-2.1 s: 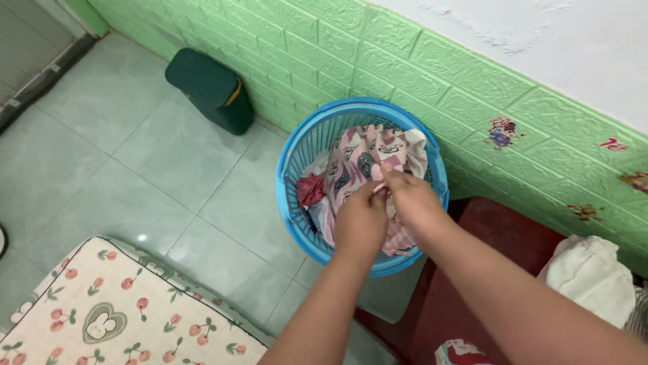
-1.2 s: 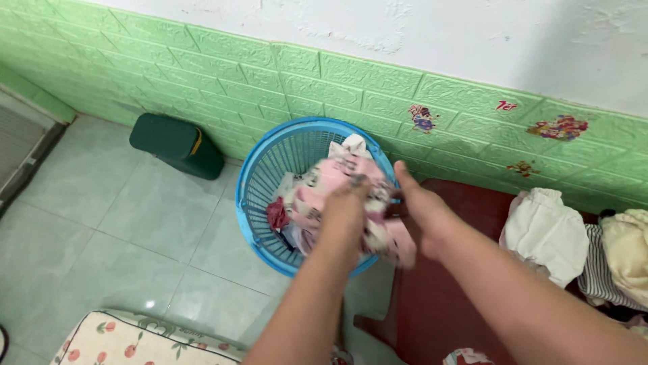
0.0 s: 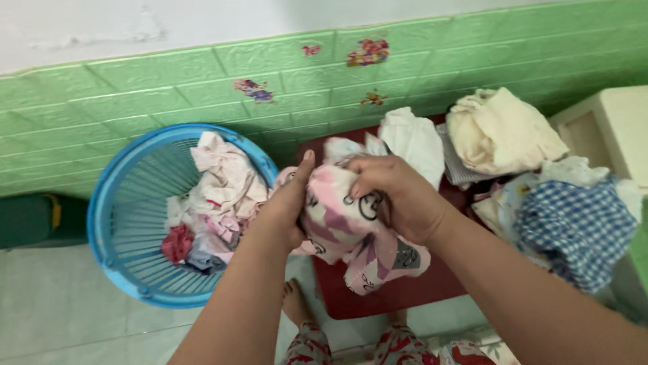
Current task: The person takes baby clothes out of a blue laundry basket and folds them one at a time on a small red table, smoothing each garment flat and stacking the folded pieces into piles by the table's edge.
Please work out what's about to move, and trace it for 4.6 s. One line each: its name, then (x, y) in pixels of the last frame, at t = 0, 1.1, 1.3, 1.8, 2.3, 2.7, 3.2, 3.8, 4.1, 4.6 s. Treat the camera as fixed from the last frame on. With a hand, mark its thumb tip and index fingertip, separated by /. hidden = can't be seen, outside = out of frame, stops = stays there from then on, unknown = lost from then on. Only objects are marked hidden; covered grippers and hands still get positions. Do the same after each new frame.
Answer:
pink Gucci-print baby garment: (349, 221) (371, 192) (382, 202) (384, 201) (380, 221) (391, 117) (360, 193) (368, 216) (356, 200) (354, 210)
left hand: (313, 161)/(326, 183) (331, 167)/(302, 151) (351, 195)/(359, 206) (332, 185)/(323, 173) (325, 203)/(320, 194) (320, 96)/(324, 76) (337, 261)/(336, 245) (331, 215)/(318, 209) (330, 232)/(328, 227) (326, 268)/(337, 264)
right hand: (358, 190)/(344, 184) (393, 160)/(370, 160) (412, 162)/(388, 159) (448, 167)/(435, 161) (431, 202)/(426, 201) (489, 93)/(491, 79) (446, 250)/(434, 232) (438, 194)/(441, 176) (414, 221)/(412, 206) (431, 233)/(432, 226)

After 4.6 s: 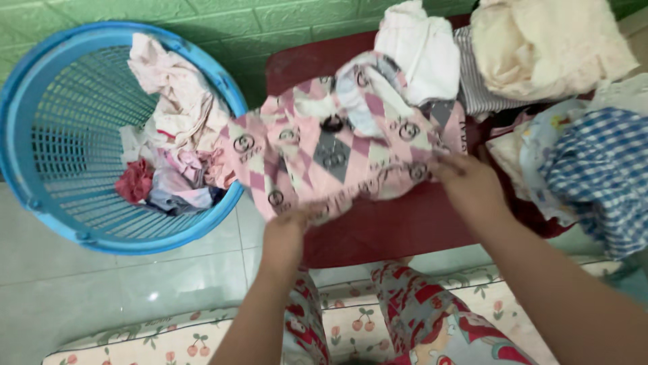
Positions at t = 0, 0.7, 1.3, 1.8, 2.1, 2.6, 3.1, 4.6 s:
pink Gucci-print baby garment: (339, 144) (348, 158) (321, 183) (311, 191) (332, 180) (359, 177) (354, 178) (380, 170)
left hand: (304, 214)/(319, 210) (380, 210)/(372, 180) (308, 172)/(314, 167) (277, 206)/(278, 200) (298, 181)/(300, 179) (357, 177)/(351, 144) (333, 204)/(334, 175) (348, 162)/(333, 178)
right hand: (435, 171)/(437, 163) (451, 167)/(452, 170) (329, 258)/(320, 236) (324, 253)/(310, 229) (333, 247)/(323, 211) (389, 178)/(377, 148) (415, 181)/(394, 159) (448, 139)/(451, 123)

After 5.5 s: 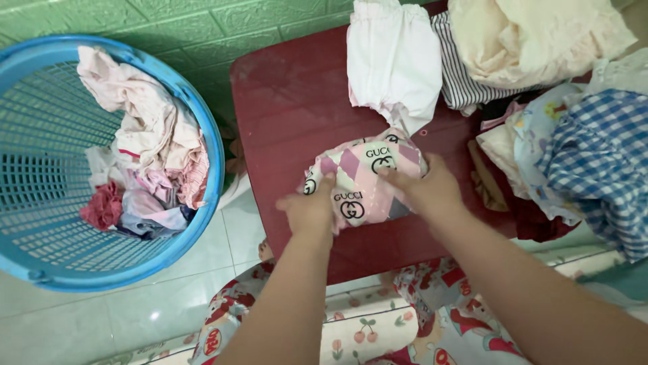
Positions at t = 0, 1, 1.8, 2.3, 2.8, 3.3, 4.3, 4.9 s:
pink Gucci-print baby garment: (364, 180) (507, 122) (501, 155) (484, 162) (485, 153) (477, 158) (499, 136) (559, 136)
left hand: (332, 175)/(290, 197) outside/(608, 69) outside/(647, 114) (604, 170)/(590, 119) (609, 171)/(595, 119) (599, 180)/(576, 126) (641, 172)/(617, 112) (541, 135)/(527, 71)
right hand: (385, 173)/(416, 161) outside outside outside outside (597, 159)/(639, 111) (634, 134)/outside (553, 120)/(593, 50)

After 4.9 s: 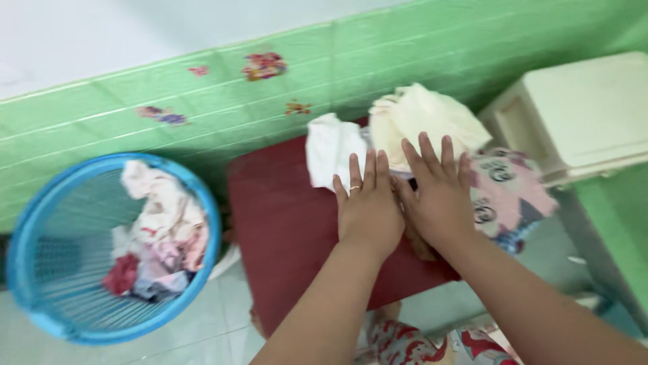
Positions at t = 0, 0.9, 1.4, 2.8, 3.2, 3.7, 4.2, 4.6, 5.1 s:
white baby dress with pink trim: (152, 225) (152, 225) (152, 225) (123, 230) (96, 238) (98, 213) (164, 201) (218, 180) (300, 213)
left hand: (392, 193)/(379, 155) (152, 249)/(105, 216) (129, 277)/(102, 254) (143, 253)/(140, 240) (86, 247)/(98, 244) (101, 250)/(115, 246) (99, 227)/(92, 206) (128, 188)/(121, 177) (217, 256)/(216, 247)
right hand: (398, 183)/(407, 143) (141, 245)/(123, 208) (118, 272)/(109, 249) (138, 245)/(139, 234) (96, 282)/(82, 264) (106, 226)/(115, 234) (224, 169)/(225, 169) (286, 139)/(289, 138) (352, 235)/(362, 219)

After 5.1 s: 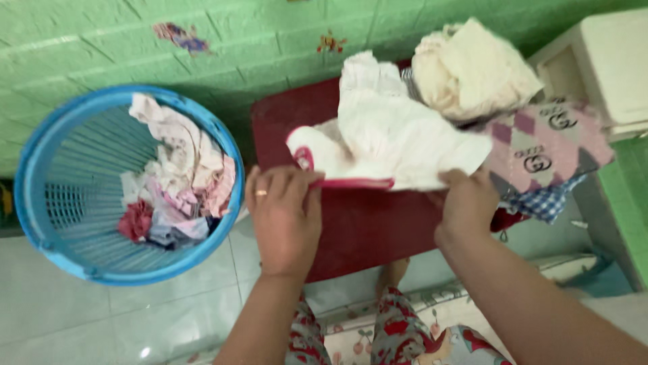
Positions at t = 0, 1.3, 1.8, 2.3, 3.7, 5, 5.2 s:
white baby dress with pink trim: (390, 150) (346, 195) (331, 195) (322, 191) (323, 174) (316, 162) (299, 163)
left hand: (316, 189)/(318, 178) (306, 249)/(309, 244) (286, 243)/(284, 238) (283, 245)/(275, 234) (273, 194)/(293, 194) (313, 201)/(313, 192) (305, 201)/(309, 196)
right hand: (445, 177)/(454, 161) (449, 223)/(447, 224) (394, 149)/(387, 158) (336, 141)/(331, 137) (329, 213)/(329, 193) (340, 154)/(343, 145) (303, 152)/(301, 127)

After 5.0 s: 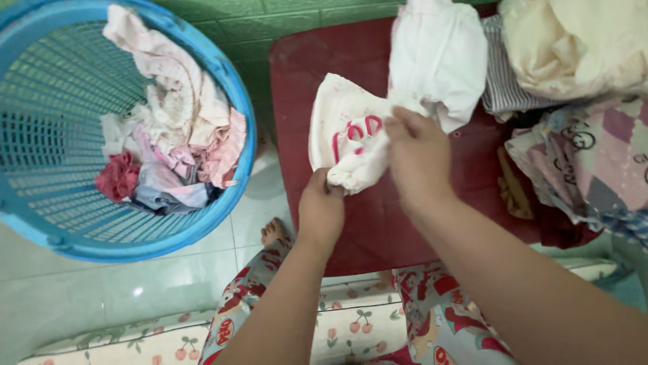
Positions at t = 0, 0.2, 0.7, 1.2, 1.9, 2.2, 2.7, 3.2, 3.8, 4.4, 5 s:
white baby dress with pink trim: (351, 132) (333, 130) (339, 125) (354, 144) (539, 87) (606, 46) (616, 10) (586, 22) (587, 30) stops
left hand: (338, 181)/(338, 170) (326, 179)/(332, 173) (322, 167)/(317, 180) (349, 152)/(354, 153) (615, 47)/(542, 63) outside/(592, 18) outside (617, 62)/(621, 21) (647, 60)/outside (550, 89)/(535, 29) (260, 150)/(230, 108)
right hand: (387, 125)/(390, 112) (339, 116)/(339, 79) (332, 156)/(328, 128) (390, 120)/(377, 121) outside/(614, 58) outside outside (607, 74)/(620, 30) (624, 74)/(642, 12) (539, 102)/(543, 41) (276, 151)/(264, 103)

